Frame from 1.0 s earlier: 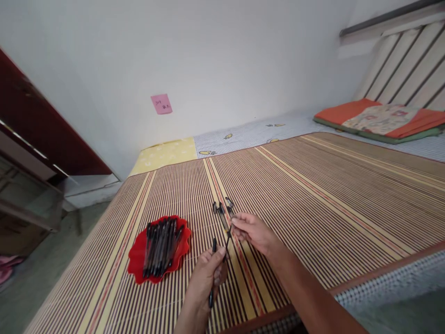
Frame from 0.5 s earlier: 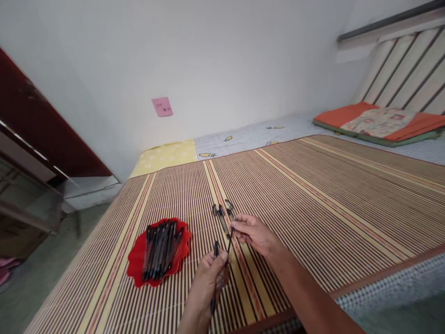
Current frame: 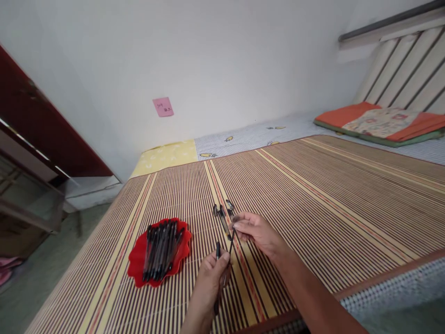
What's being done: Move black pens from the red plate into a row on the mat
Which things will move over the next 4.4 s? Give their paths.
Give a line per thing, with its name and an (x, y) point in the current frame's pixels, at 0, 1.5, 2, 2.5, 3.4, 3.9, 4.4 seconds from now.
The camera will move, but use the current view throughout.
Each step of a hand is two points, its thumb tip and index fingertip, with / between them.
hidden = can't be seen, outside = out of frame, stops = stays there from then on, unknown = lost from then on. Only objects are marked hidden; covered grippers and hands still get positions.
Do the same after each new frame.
black pen: (217, 276) (216, 261) (219, 252) (240, 224) stops
left hand: (229, 252)/(225, 264) (214, 244)/(225, 268) (228, 249)/(230, 243) unknown
right hand: (233, 225)/(233, 223) (220, 238)/(223, 240) (218, 246)/(222, 248) (237, 208)/(242, 210) (234, 208)/(235, 209) (237, 215)/(238, 212) (229, 207)/(229, 205)

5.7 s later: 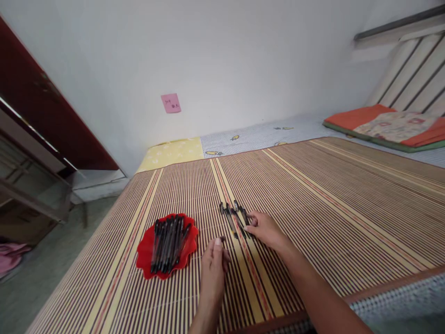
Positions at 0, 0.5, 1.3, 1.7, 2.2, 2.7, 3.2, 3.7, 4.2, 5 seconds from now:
left hand: (220, 237)/(226, 253) (220, 237)/(228, 244) (222, 237)/(228, 250) (226, 240)/(228, 245) (230, 244)/(230, 252) (227, 242)/(227, 258) (229, 241)/(225, 267) stops
right hand: (246, 227)/(246, 217) (248, 226)/(246, 220) (250, 221)/(249, 215) (252, 217)/(250, 216) (264, 203)/(263, 209) stops

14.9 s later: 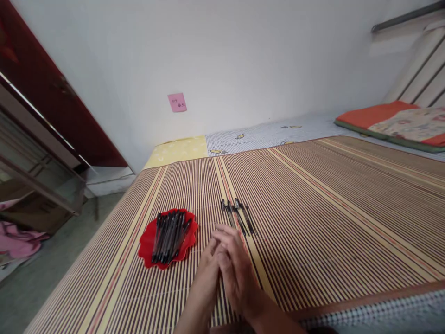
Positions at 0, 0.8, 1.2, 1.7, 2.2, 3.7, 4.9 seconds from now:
black pen: hidden hidden (197, 221) (228, 238) (229, 248) (225, 262) (225, 263)
black pen cap: hidden hidden (199, 209) (231, 224) (255, 215) (238, 230) hidden
right hand: (221, 254)/(210, 238) (209, 255)/(211, 271) (222, 233)/(218, 247) (227, 226)/(231, 236) (257, 206)/(253, 213) (226, 228)/(226, 235) unknown

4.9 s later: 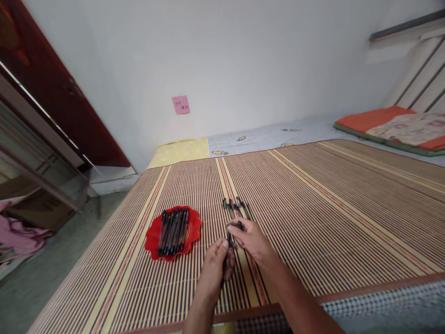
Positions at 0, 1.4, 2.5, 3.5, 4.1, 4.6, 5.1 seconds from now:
black pen cap: hidden (254, 215) (258, 203) hidden (286, 209) (262, 202) hidden
left hand: (230, 239)/(232, 250) (239, 242)/(234, 246) (226, 234)/(227, 240) (223, 234)/(228, 237) (225, 235)/(224, 234) stops

